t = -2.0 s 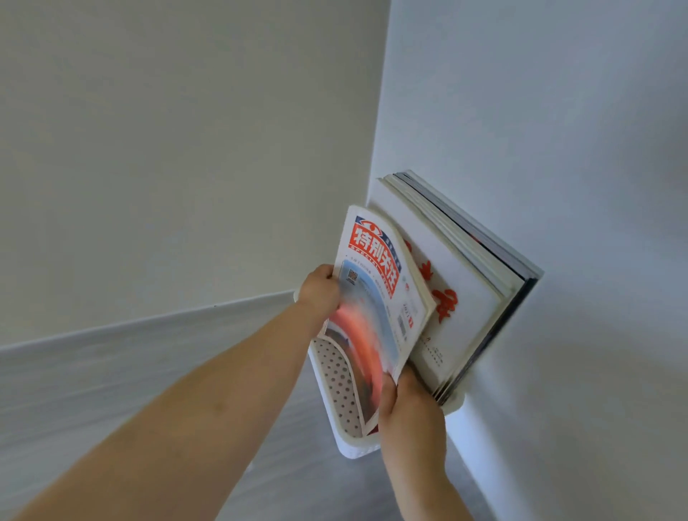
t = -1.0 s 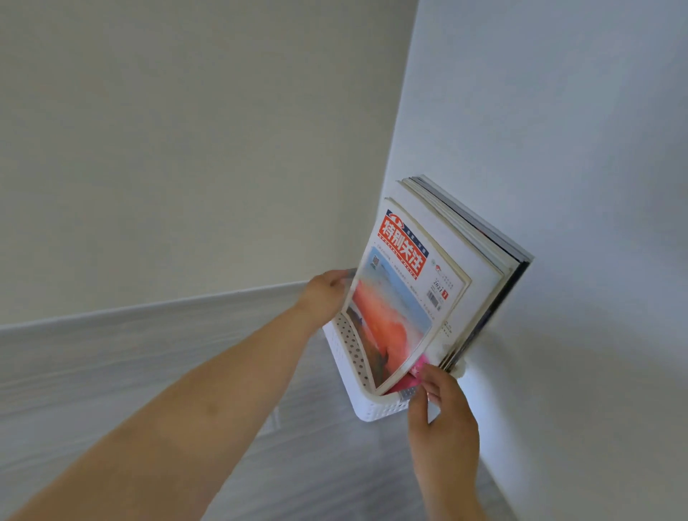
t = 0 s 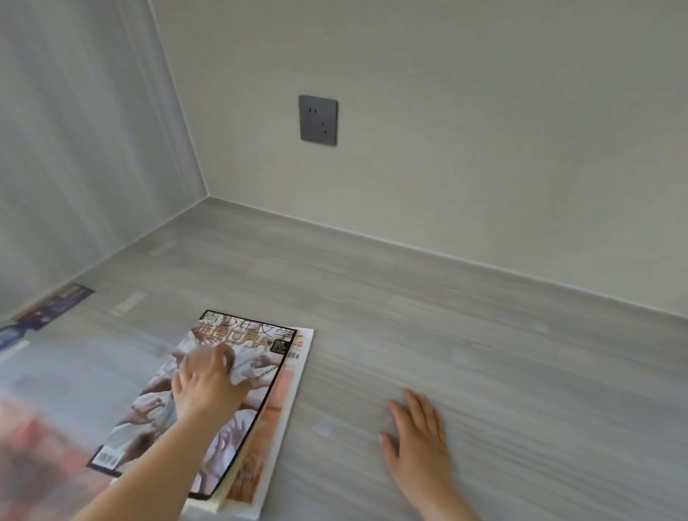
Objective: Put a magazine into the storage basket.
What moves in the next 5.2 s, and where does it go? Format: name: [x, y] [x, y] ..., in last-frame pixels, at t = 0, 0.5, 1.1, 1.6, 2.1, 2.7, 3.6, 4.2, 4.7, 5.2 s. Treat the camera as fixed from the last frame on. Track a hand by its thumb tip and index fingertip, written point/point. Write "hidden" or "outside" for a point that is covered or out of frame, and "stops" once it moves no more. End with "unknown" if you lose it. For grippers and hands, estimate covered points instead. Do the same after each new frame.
black-bordered magazine with girl on cover: [204, 397] [223, 402] [322, 350] [583, 350] outside outside outside outside stops
magazine with pink landscape cover: [263, 440] [263, 440] [263, 440] [263, 440] hidden hidden hidden hidden [226, 398] [249, 414]
left hand: [252, 373]/[223, 347] [228, 362]/[175, 324] [303, 290]/[304, 287] [550, 288]/[576, 279] outside outside outside [614, 383]/[634, 386] [295, 348]/[286, 330] [241, 354]/[219, 343]
right hand: [370, 455]/[388, 418] [380, 438]/[386, 421] [406, 369]/[417, 345] [684, 384]/outside outside outside outside outside [397, 416]/[411, 377] [385, 417]/[406, 377]

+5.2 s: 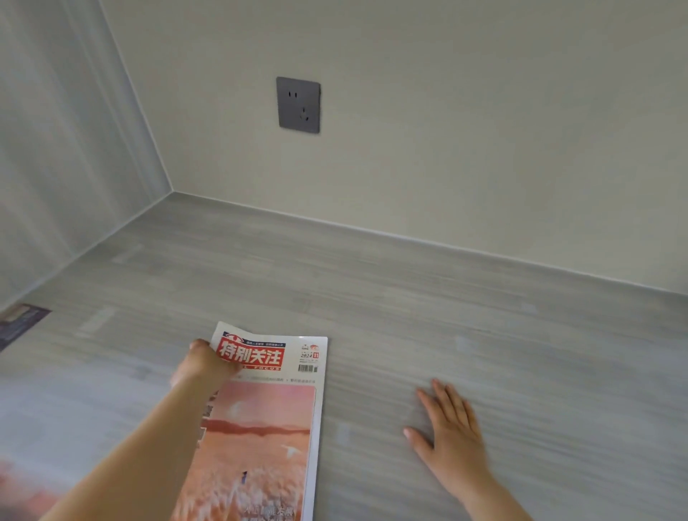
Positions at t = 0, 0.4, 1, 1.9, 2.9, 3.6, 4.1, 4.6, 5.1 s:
magazine with pink landscape cover: [256, 430] [366, 382] outside outside outside outside outside outside outside
left hand: [238, 366]/[211, 356] [329, 296]/[337, 295] outside outside outside outside outside outside outside
right hand: [400, 416]/[416, 372] [440, 378]/[444, 358] outside outside outside outside outside outside outside

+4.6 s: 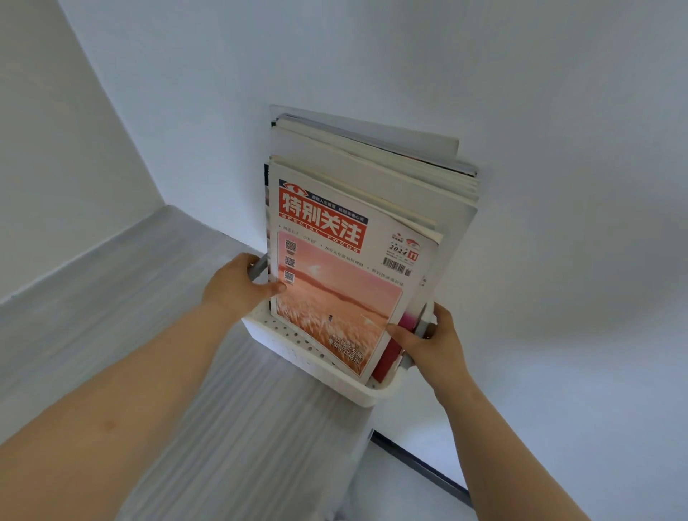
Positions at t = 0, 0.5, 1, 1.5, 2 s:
left hand: [285, 281]/[259, 260] [248, 294]/[240, 289] [250, 294]/[239, 288] [254, 297]/[244, 294] [246, 298]/[242, 298]
right hand: [386, 323]/[417, 296] [360, 377]/[380, 335] [363, 369]/[387, 337] [372, 375]/[381, 343] [365, 368]/[392, 337]

